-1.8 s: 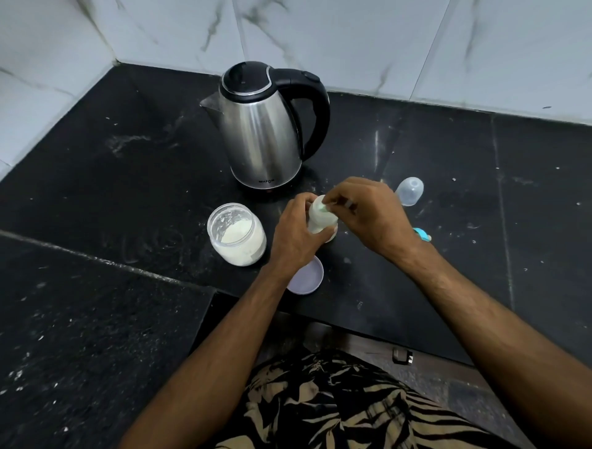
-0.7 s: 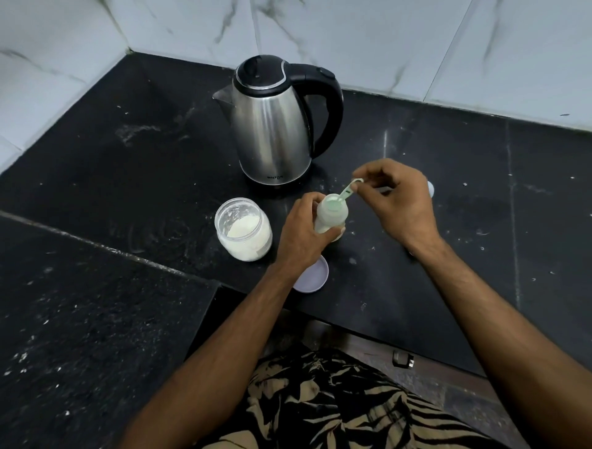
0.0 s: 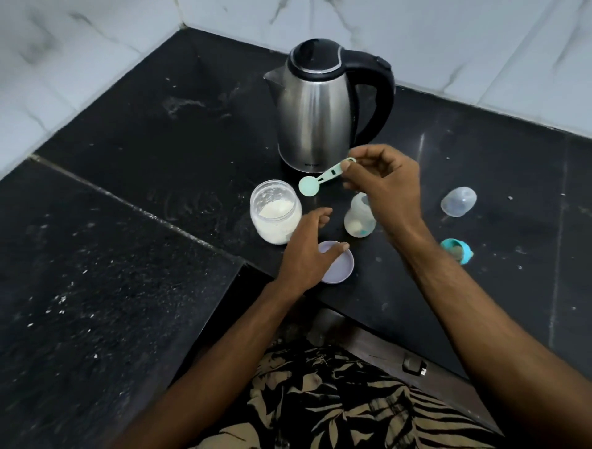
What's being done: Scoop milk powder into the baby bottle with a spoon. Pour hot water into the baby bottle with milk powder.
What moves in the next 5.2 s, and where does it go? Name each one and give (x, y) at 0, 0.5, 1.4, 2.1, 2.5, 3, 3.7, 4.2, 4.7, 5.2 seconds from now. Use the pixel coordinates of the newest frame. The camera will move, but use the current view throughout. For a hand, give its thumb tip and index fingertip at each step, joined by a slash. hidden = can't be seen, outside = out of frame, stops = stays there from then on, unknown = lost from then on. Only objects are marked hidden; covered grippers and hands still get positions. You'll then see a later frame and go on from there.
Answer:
mint green measuring scoop: (323, 178) (270, 204) (267, 212) stops
clear baby bottle: (360, 217) (360, 217) (360, 217) (370, 201) (370, 198) (366, 196) (351, 164) (351, 165) (359, 183) (361, 196)
steel electric kettle with black handle: (318, 109) (318, 109) (318, 109) (318, 109) (320, 109) (324, 113) (403, 114) (416, 139) (442, 157) (457, 166)
left hand: (346, 244)/(328, 210) (336, 243)/(320, 222) (367, 231)/(346, 188) (377, 222)/(366, 192) (377, 219)/(364, 190) (371, 217)/(359, 188) (357, 186)/(335, 158) (359, 186)/(341, 155) (368, 198)/(350, 168) (367, 210)/(354, 180)
right hand: (347, 165)/(350, 156) (280, 184)/(277, 182) (346, 139)/(346, 141) (367, 77)/(378, 74) (358, 58)/(371, 96) (365, 61)/(377, 102) (481, 36)/(488, 89) (487, 63)/(505, 109) (505, 84)/(523, 126) (504, 100)/(534, 128)

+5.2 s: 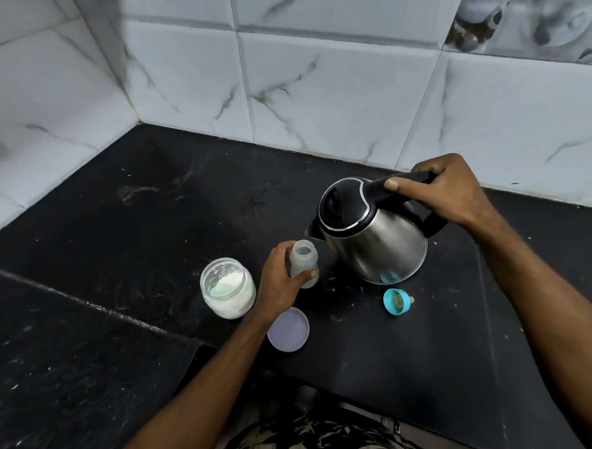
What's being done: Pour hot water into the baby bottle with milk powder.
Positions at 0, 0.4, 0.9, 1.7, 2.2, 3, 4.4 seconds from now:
right hand: (387, 183)/(421, 197) (379, 185)/(426, 198) (377, 191)/(428, 198) (372, 196)/(430, 195) stops

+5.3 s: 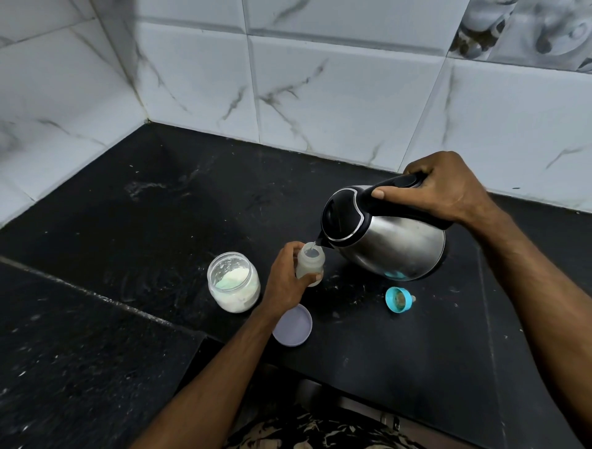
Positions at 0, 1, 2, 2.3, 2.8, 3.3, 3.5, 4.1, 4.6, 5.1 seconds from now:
steel electric kettle with black handle: (383, 232) (384, 233) (385, 235) (385, 234) (384, 232) (384, 235) (384, 235) (379, 236) (363, 217) (327, 195)
right hand: (375, 193)/(426, 195) (376, 194)/(427, 198) (378, 193)/(432, 195) (376, 193)/(433, 192) (377, 191)/(432, 193) (377, 193)/(432, 195) (377, 194)/(436, 193) (381, 187)/(419, 206) (383, 158)/(419, 183) (357, 132)/(386, 173)

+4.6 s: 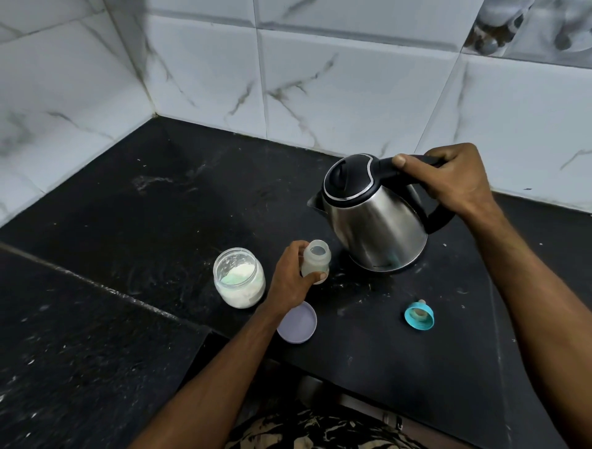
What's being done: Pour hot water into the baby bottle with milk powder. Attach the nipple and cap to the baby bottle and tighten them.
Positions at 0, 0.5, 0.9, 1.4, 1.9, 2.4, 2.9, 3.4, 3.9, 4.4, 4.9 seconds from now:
steel electric kettle with black handle: (372, 215) (335, 192) (300, 187) (283, 190) stops
bottle nipple with turquoise ring: (419, 316) (419, 316) (419, 316) (419, 316) (419, 316) (419, 316) (419, 316) (415, 312) (377, 254) (317, 238) (315, 245)
right hand: (394, 156)/(429, 182) (368, 129)/(396, 171) (339, 136)/(348, 172) (321, 144)/(331, 182) (317, 146)/(330, 182) (339, 160)/(334, 164) (388, 226)/(386, 232) (399, 291)/(425, 290) (371, 239)/(373, 231) (312, 243)/(326, 217) (309, 260)/(322, 225)

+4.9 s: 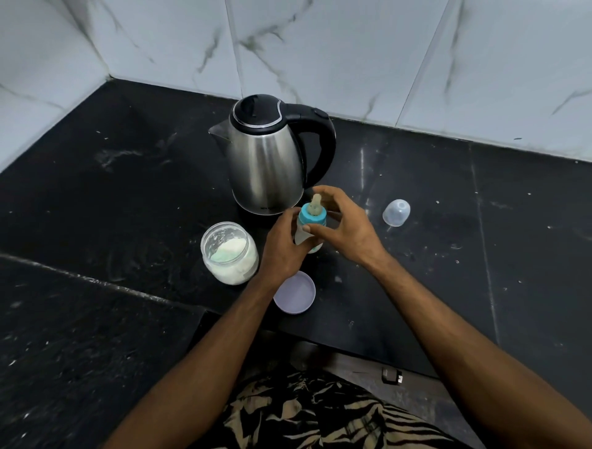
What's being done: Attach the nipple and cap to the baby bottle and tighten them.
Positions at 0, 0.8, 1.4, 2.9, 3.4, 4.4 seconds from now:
left hand: (320, 236)/(305, 209) (329, 243)/(312, 214) stops
right hand: (304, 229)/(314, 191) (315, 237)/(320, 194) (306, 235)/(318, 205) (311, 235)/(322, 211) (313, 225)/(326, 211) (319, 232)/(319, 193)

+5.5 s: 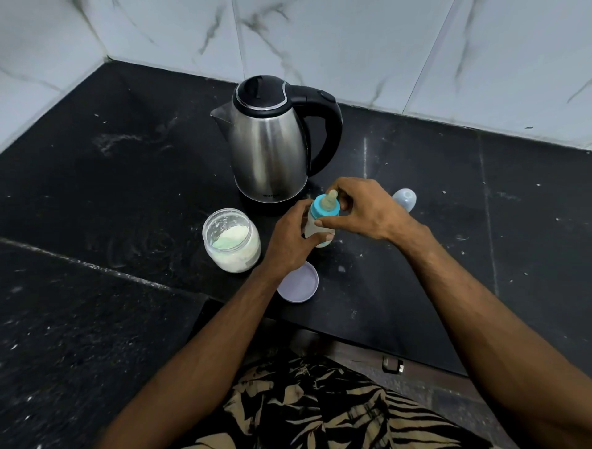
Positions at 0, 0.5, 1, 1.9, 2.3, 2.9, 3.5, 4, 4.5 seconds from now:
right hand: (318, 219)/(330, 201) (316, 223)/(333, 201) (329, 223)/(321, 187) (316, 224)/(324, 198) (314, 225)/(316, 175) (325, 228)/(318, 185) (324, 219)/(319, 193) (323, 224)/(324, 198) (320, 223)/(322, 176)

